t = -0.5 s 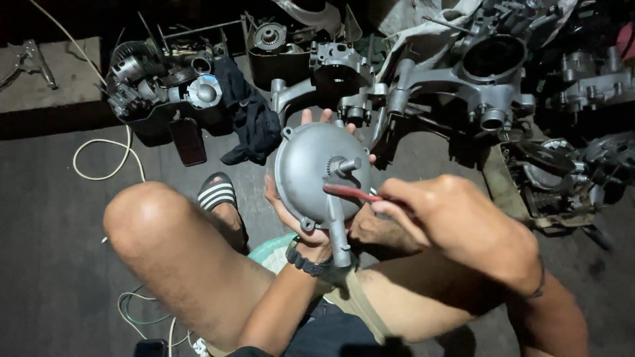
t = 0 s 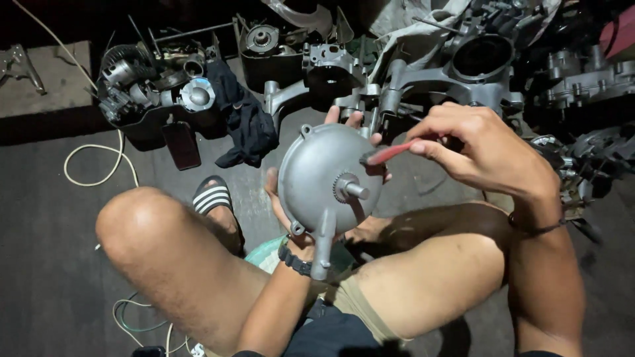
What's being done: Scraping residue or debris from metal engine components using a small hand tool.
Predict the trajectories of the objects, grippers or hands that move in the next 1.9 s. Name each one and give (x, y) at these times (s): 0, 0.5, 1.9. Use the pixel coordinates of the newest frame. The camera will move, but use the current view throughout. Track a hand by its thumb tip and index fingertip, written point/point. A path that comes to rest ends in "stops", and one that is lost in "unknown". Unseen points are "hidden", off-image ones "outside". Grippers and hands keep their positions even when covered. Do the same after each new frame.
small red-handled brush: (391, 152) (369, 170) (361, 149)
left hand: (274, 166)/(336, 106) (269, 162)/(322, 109) (273, 160)/(345, 110)
right hand: (411, 148)/(404, 141) (350, 195)/(347, 164) (370, 120)/(400, 129)

